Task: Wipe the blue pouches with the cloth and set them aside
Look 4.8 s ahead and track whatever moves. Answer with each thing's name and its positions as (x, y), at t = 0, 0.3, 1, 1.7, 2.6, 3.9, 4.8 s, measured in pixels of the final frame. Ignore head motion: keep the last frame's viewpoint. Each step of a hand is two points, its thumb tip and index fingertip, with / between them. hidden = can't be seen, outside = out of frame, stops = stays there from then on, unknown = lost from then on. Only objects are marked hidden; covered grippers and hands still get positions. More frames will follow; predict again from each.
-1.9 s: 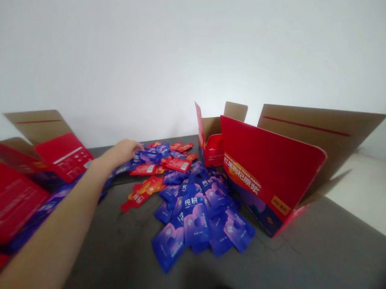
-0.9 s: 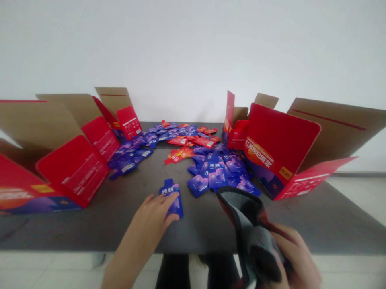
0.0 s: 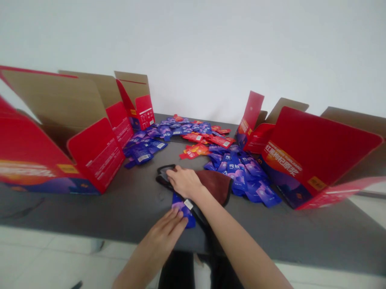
brown and grey cloth: (208, 189) (211, 221) (208, 218) (208, 215) (223, 205) (223, 202) (211, 212)
blue pouch: (183, 211) hidden hidden hidden (191, 216) (176, 200) (182, 185)
left hand: (170, 232)/(188, 220) (162, 232)/(174, 228) (171, 232)/(180, 233) (176, 229)/(186, 229) (182, 230)/(191, 223) (167, 222)/(173, 211) (172, 231)/(178, 230)
right hand: (169, 179)/(170, 178) (170, 211)/(166, 196) (173, 199)/(177, 200) (174, 202)/(180, 203) (179, 191)/(181, 192) (229, 178)/(228, 190) (164, 208)/(168, 207)

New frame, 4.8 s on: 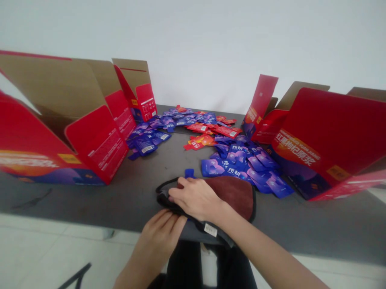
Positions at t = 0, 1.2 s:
brown and grey cloth: (220, 202) outside
blue pouch: (189, 175) (249, 152)
left hand: (180, 221)/(186, 219) (262, 156)/(251, 148)
right hand: (171, 197)/(175, 197) outside

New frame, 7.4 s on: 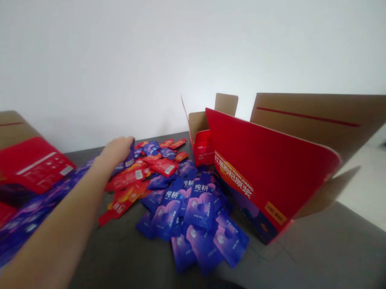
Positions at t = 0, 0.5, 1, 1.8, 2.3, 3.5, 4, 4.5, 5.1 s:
blue pouch: (129, 153) outside outside outside outside outside outside outside outside
left hand: (135, 146)/(134, 142) (30, 264)/(49, 248) outside outside unknown

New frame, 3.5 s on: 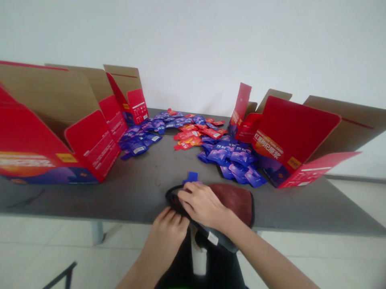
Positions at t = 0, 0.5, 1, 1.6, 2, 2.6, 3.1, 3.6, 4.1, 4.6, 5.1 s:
brown and grey cloth: (222, 209) (212, 192) (221, 183) (217, 181) (224, 206) (221, 204) (203, 196) (217, 178) (224, 194) (221, 203) (215, 202)
blue pouch: (192, 179) (190, 203) (192, 200) (193, 198) (191, 177) (190, 175) (191, 185) (192, 197) (193, 200) (190, 175) (185, 179)
left hand: (179, 219)/(185, 222) (181, 218)/(189, 213) (181, 218)/(190, 212) (181, 218)/(190, 211) (181, 220)/(189, 219) (180, 219)/(188, 219) (178, 219)/(188, 220) (181, 215)/(191, 210) (183, 216)/(192, 210) (183, 217)/(191, 216) (181, 218)/(191, 217)
right hand: (183, 196)/(184, 199) (186, 167)/(186, 170) (186, 167)/(186, 169) (182, 167)/(180, 167) (187, 197)/(183, 199) (184, 196)/(179, 198) (176, 180)/(173, 182) (182, 163)/(181, 164) (187, 178)/(184, 179) (185, 193)/(181, 196) (185, 184)/(183, 186)

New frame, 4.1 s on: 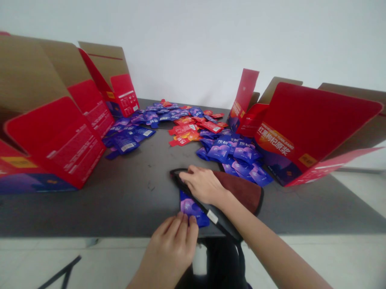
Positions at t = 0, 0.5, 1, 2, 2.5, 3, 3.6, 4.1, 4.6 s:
brown and grey cloth: (228, 197) (227, 209) (221, 210) (225, 189) (213, 191) (221, 207) (223, 211) (208, 182) (217, 180)
blue pouch: (193, 208) (188, 176) (183, 182) (172, 196) (176, 204) (186, 175) (189, 175) (191, 200) (192, 199)
left hand: (182, 229)/(193, 219) (182, 230)/(192, 226) (180, 231)/(191, 227) (159, 214)/(160, 200) (170, 227)/(179, 214) (178, 223)/(186, 219) (183, 222)/(191, 220) (186, 220)/(196, 214) (189, 219)/(199, 214)
right hand: (186, 179)/(181, 180) (184, 199)/(178, 201) (184, 188)/(181, 191) (227, 149)/(221, 158) (170, 179)/(165, 178) (179, 196)/(173, 198) (180, 193)/(175, 195) (178, 158)/(176, 158) (180, 166)/(177, 166)

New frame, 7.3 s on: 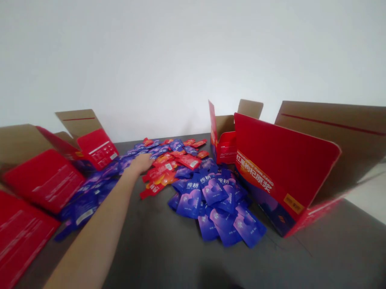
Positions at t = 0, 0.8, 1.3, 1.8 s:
blue pouch: hidden hidden (143, 259) (125, 281)
left hand: (155, 160)/(153, 156) (163, 146)/(162, 143) (110, 242)/(132, 228) outside/(133, 273)

